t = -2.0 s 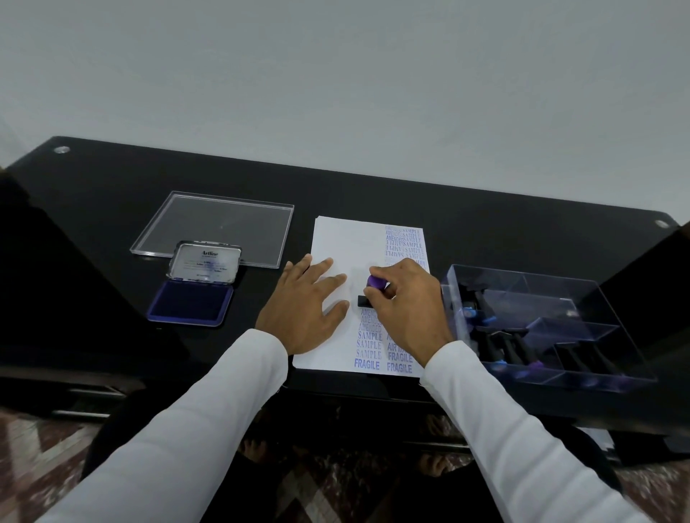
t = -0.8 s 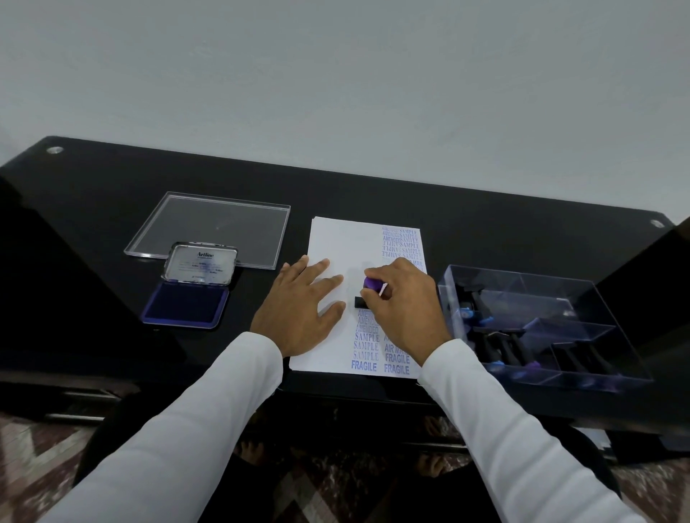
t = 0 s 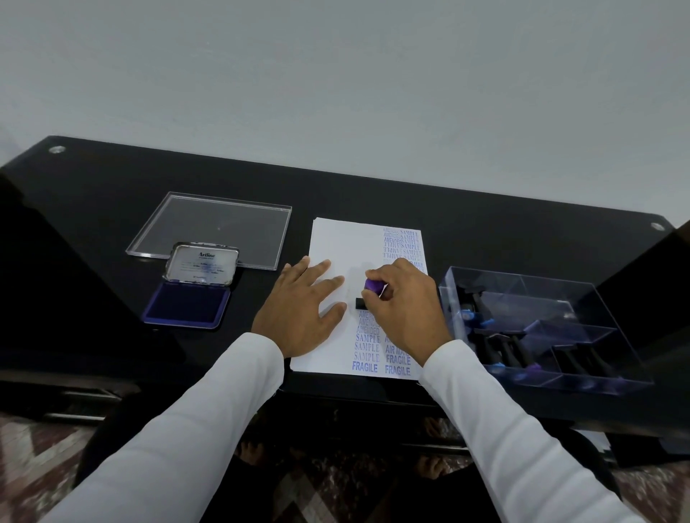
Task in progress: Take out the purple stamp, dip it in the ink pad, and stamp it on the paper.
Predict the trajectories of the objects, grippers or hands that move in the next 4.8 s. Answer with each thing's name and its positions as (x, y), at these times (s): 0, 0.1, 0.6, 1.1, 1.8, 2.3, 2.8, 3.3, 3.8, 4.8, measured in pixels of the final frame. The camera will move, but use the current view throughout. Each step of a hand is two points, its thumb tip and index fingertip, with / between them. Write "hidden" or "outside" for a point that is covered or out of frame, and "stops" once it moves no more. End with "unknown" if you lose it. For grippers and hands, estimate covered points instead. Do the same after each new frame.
purple-topped rubber stamp: (373, 289) (373, 290) (373, 290) (373, 290) (373, 288) (374, 289) (405, 273) (405, 275) (406, 275) (398, 273)
right hand: (368, 288)/(369, 274) (368, 286)/(369, 270) (369, 288)/(370, 274) (367, 288)/(369, 274) (367, 286)/(369, 270) (368, 288)/(370, 272) (417, 264)/(417, 253) (418, 263)/(419, 254) (420, 265)/(421, 256) (414, 262)/(414, 253)

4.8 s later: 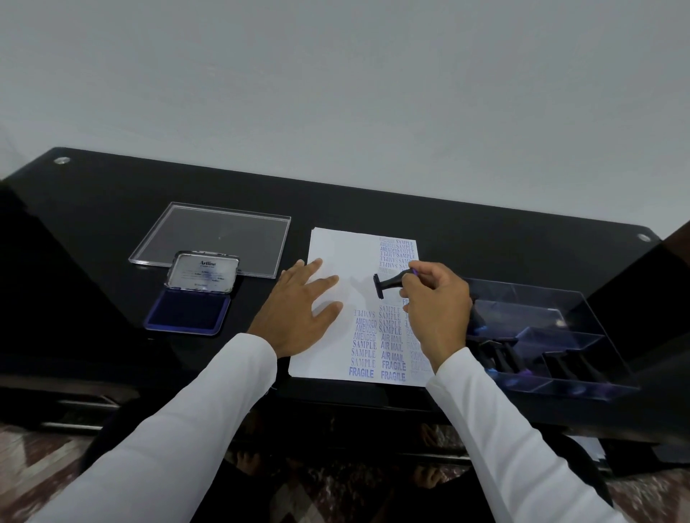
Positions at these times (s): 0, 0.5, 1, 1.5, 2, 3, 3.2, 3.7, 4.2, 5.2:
purple-topped rubber stamp: (394, 281) (316, 277) (217, 283) (178, 291) (176, 290) (173, 290) (175, 293) (170, 290) (177, 294) (179, 294)
left hand: (339, 301)/(335, 273) (264, 304)/(257, 271) (169, 320)/(159, 283) (161, 331)/(149, 295) stops
right hand: (409, 271)/(409, 262) (330, 263)/(332, 251) (215, 282)/(216, 261) (172, 291)/(172, 271) (169, 291)/(167, 273) (168, 286)/(171, 272) (170, 293)/(169, 277) (167, 289)/(167, 275) (169, 298)/(169, 282) (172, 296)/(169, 278)

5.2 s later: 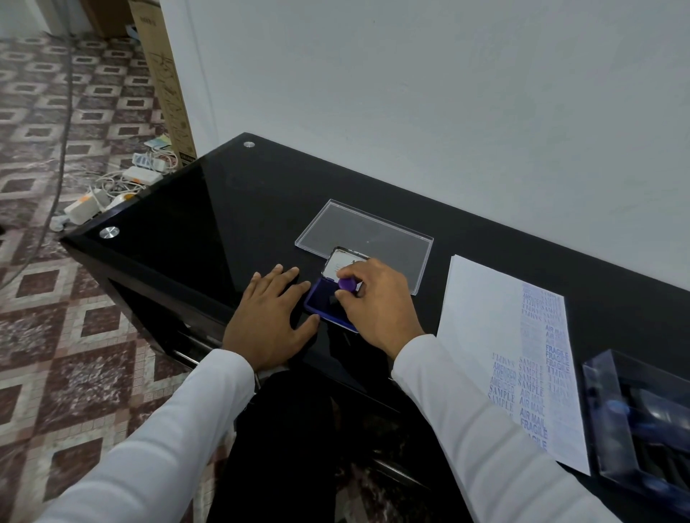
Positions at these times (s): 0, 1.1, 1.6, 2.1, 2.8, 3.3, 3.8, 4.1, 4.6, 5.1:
purple-topped rubber stamp: (344, 288) (342, 285) (344, 288) (342, 284) (421, 295) (523, 331) (530, 337) (526, 336) stops
left hand: (318, 314)/(308, 279) (318, 313)/(309, 278) (317, 313)/(309, 278) (318, 312)/(309, 278) (384, 312)/(369, 274) (478, 346)/(468, 304) (487, 346)/(479, 312) stops
right hand: (339, 289)/(338, 271) (341, 284)/(340, 265) (338, 289)/(339, 270) (341, 284)/(341, 263) (416, 294)/(421, 273) (519, 328)/(525, 310) (529, 333)/(533, 317) (524, 332)/(528, 316) (519, 334)/(525, 318) (518, 333)/(522, 318)

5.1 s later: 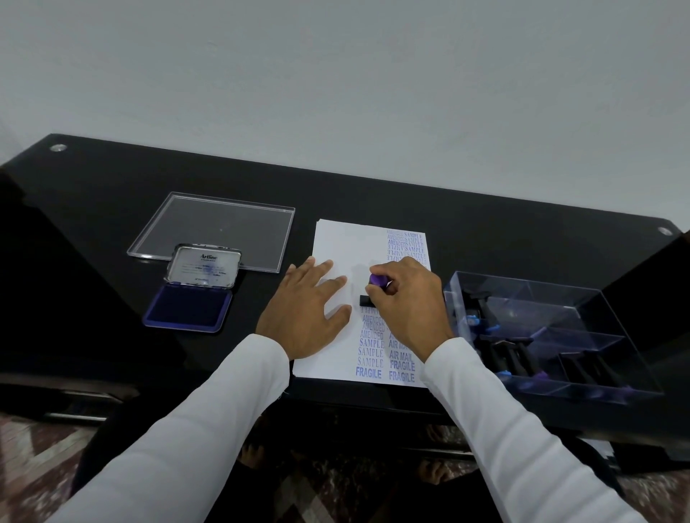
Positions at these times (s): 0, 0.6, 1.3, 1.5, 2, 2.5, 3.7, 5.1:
purple-topped rubber stamp: (377, 285) (377, 287) (377, 288) (377, 286) (376, 288) (378, 283) (377, 288) (395, 281)
right hand: (372, 282)/(375, 267) (372, 286)/(373, 273) (370, 288)/(372, 276) (371, 285)/(373, 270) (371, 287)/(373, 275) (371, 282)/(374, 263) (370, 289)/(373, 273) (406, 270)/(410, 261)

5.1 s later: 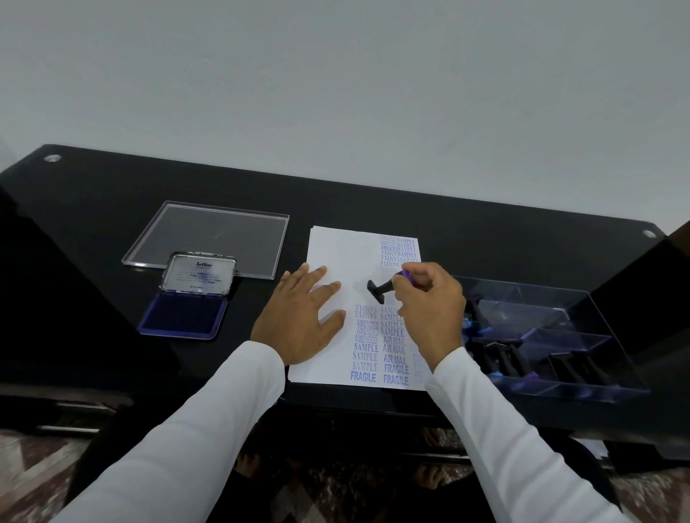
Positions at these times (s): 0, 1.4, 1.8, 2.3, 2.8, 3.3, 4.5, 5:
purple-topped rubber stamp: (388, 286) (401, 290) (400, 289) (375, 285) (285, 289) (206, 286) (174, 297) (172, 295)
left hand: (345, 308)/(337, 279) (344, 307)/(338, 279) (344, 307)/(338, 278) (325, 302)/(317, 269) (228, 316)/(220, 287) (152, 331)/(136, 293) (150, 334)/(138, 300) (148, 334)/(137, 300)
right hand: (398, 275)/(402, 266) (417, 278)/(417, 278) (416, 277)/(417, 278) (387, 275)/(390, 270) (294, 275)/(296, 265) (202, 283)/(203, 261) (168, 301)/(165, 283) (165, 297)/(162, 276)

